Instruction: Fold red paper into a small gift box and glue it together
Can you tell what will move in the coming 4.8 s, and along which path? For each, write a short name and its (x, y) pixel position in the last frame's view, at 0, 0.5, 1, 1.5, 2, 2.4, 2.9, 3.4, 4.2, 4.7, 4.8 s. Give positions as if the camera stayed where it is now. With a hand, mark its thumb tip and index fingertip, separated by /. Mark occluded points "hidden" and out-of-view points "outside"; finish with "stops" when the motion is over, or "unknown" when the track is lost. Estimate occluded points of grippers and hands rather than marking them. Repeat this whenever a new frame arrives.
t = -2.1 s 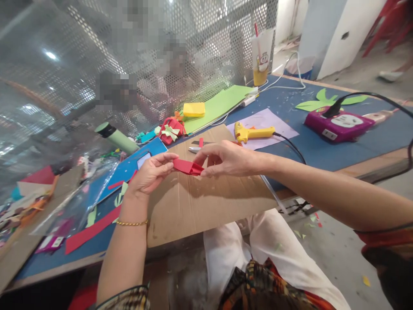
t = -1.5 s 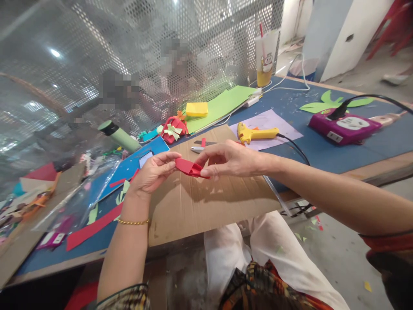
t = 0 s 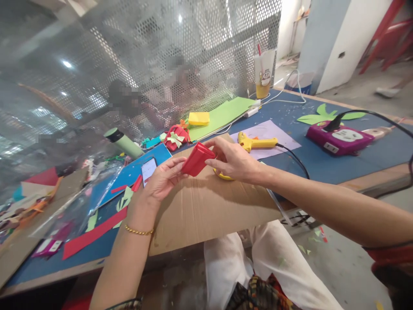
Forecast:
folded red paper: (197, 160) (201, 157) (203, 149) (193, 163) (198, 172) (197, 171) (198, 171) (197, 168) (198, 170) (201, 170) (203, 172)
left hand: (186, 164)/(184, 158) (184, 162)/(185, 157) (187, 172)/(187, 150) (197, 179)/(187, 153) (201, 180)/(203, 162) (204, 180)/(201, 158) (202, 180)/(204, 160) (200, 181)/(201, 156) (193, 174)/(198, 153) (198, 175)/(203, 161) (199, 176)/(204, 162)
right hand: (206, 161)/(202, 151) (203, 158)/(209, 149) (208, 149)/(210, 147) (198, 163)/(202, 163) (201, 164)/(200, 166) (204, 167)/(198, 169) (201, 168)/(204, 170) (200, 158)/(209, 161) (197, 170)/(204, 166) (201, 166)/(204, 164) (199, 170)/(200, 161)

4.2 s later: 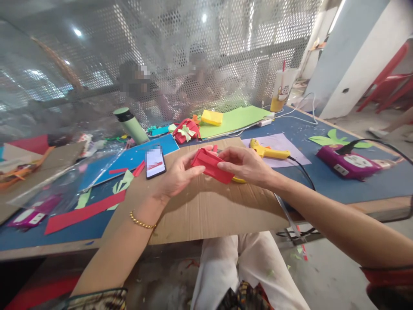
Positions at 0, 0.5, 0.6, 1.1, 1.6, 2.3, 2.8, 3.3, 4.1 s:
folded red paper: (212, 165) (215, 166) (217, 169) (221, 173) (223, 179) (224, 181) (224, 181) (221, 188) (222, 186)
left hand: (209, 168)/(215, 149) (211, 170)/(216, 158) (211, 172)/(218, 159) (211, 174)/(219, 157) (214, 176)/(219, 165) (213, 178)/(219, 161) (216, 179)/(218, 176) (217, 183)/(212, 195) (217, 184)/(211, 196)
right hand: (214, 165)/(218, 163) (216, 162)/(217, 161) (214, 166)/(215, 157) (228, 168)/(210, 159) (229, 172)/(209, 166) (224, 173)/(212, 170) (220, 172)/(221, 176) (221, 177)/(225, 185) (219, 185)/(215, 172)

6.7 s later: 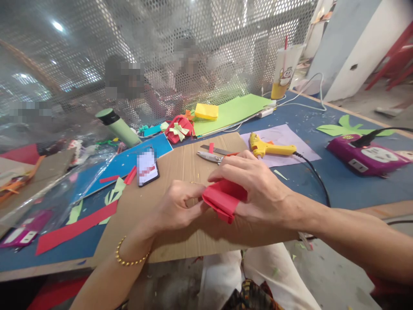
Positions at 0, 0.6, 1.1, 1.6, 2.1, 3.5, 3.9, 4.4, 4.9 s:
folded red paper: (223, 198) (211, 176) (205, 162) (207, 164) (204, 196) (195, 181) (194, 177) (191, 180) (186, 184)
left hand: (214, 198)/(208, 211) (212, 186)/(209, 191) (203, 172)/(202, 176) (187, 179)/(189, 141) (212, 195)/(213, 160) (195, 175)/(194, 188) (191, 180)/(195, 169) (200, 177)/(191, 153) (195, 176)/(191, 173)
right hand: (215, 195)/(214, 189) (224, 176)/(206, 152) (226, 173)/(208, 145) (229, 165)/(212, 158) (212, 188)/(199, 186) (208, 183)/(200, 165) (196, 209)/(191, 159) (196, 193)/(191, 167) (204, 182)/(200, 182)

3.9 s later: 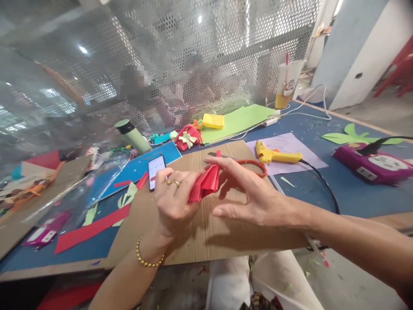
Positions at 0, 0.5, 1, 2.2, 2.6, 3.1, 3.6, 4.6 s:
folded red paper: (205, 182) (203, 184) (197, 188) (206, 198) stops
left hand: (203, 184)/(205, 174) (210, 181)/(203, 159) (205, 181)/(202, 177) (208, 189)/(211, 191) (207, 191)/(211, 192) (206, 194)/(213, 193) (203, 193)/(216, 191) (209, 191)/(221, 193)
right hand: (208, 211)/(202, 165) (207, 196)/(202, 172) (215, 186)/(210, 186) (220, 189)/(214, 195) (219, 191)/(216, 198) (220, 191)/(217, 196) (221, 189)/(217, 196) (218, 201)/(207, 182)

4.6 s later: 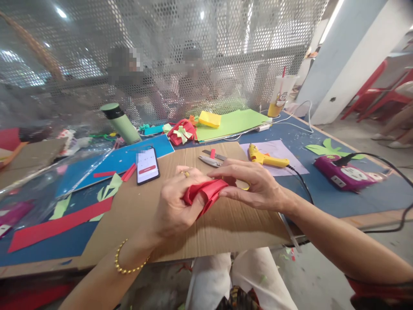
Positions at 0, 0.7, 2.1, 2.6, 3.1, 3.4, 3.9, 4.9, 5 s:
folded red paper: (206, 193) (197, 192) (197, 194) (197, 196) (197, 197) (198, 197) (197, 194) (210, 175) (212, 171)
left hand: (208, 187)/(220, 190) (202, 178)/(197, 189) (215, 183)/(206, 187) (212, 184)/(203, 196) (213, 184)/(205, 196) (212, 187)/(203, 198) (209, 179)/(211, 174) (229, 166)/(224, 164) (234, 160)/(225, 165)
right hand: (218, 197)/(206, 179) (218, 194)/(197, 171) (217, 188)/(207, 180) (218, 190)/(208, 184) (217, 196)/(203, 189) (217, 202)/(200, 182) (218, 183)/(203, 170) (213, 186)/(216, 183) (216, 182)/(217, 182)

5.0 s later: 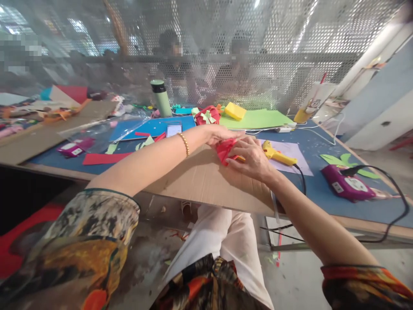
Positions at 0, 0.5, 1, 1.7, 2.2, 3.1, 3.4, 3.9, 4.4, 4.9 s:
folded red paper: (225, 150) (235, 143) (229, 143) (232, 143) (231, 142) (234, 149) (234, 150) (234, 149) (235, 151) (235, 154)
left hand: (246, 144)/(237, 147) (225, 148)/(226, 153) (220, 152)/(227, 155) (222, 160)/(221, 163) (222, 155)/(225, 152) (227, 150)/(231, 143) (228, 153)/(232, 146) (225, 148)/(230, 142) (227, 149)/(232, 144) (227, 151)/(231, 149)
right hand: (226, 158)/(227, 160) (235, 153)/(234, 157) (231, 152)/(229, 156) (227, 154)/(225, 158) (224, 150)/(223, 152) (238, 149)/(234, 147) (239, 149)/(245, 154) (246, 151)/(235, 145) (246, 150)/(247, 154) (236, 148)/(243, 153)

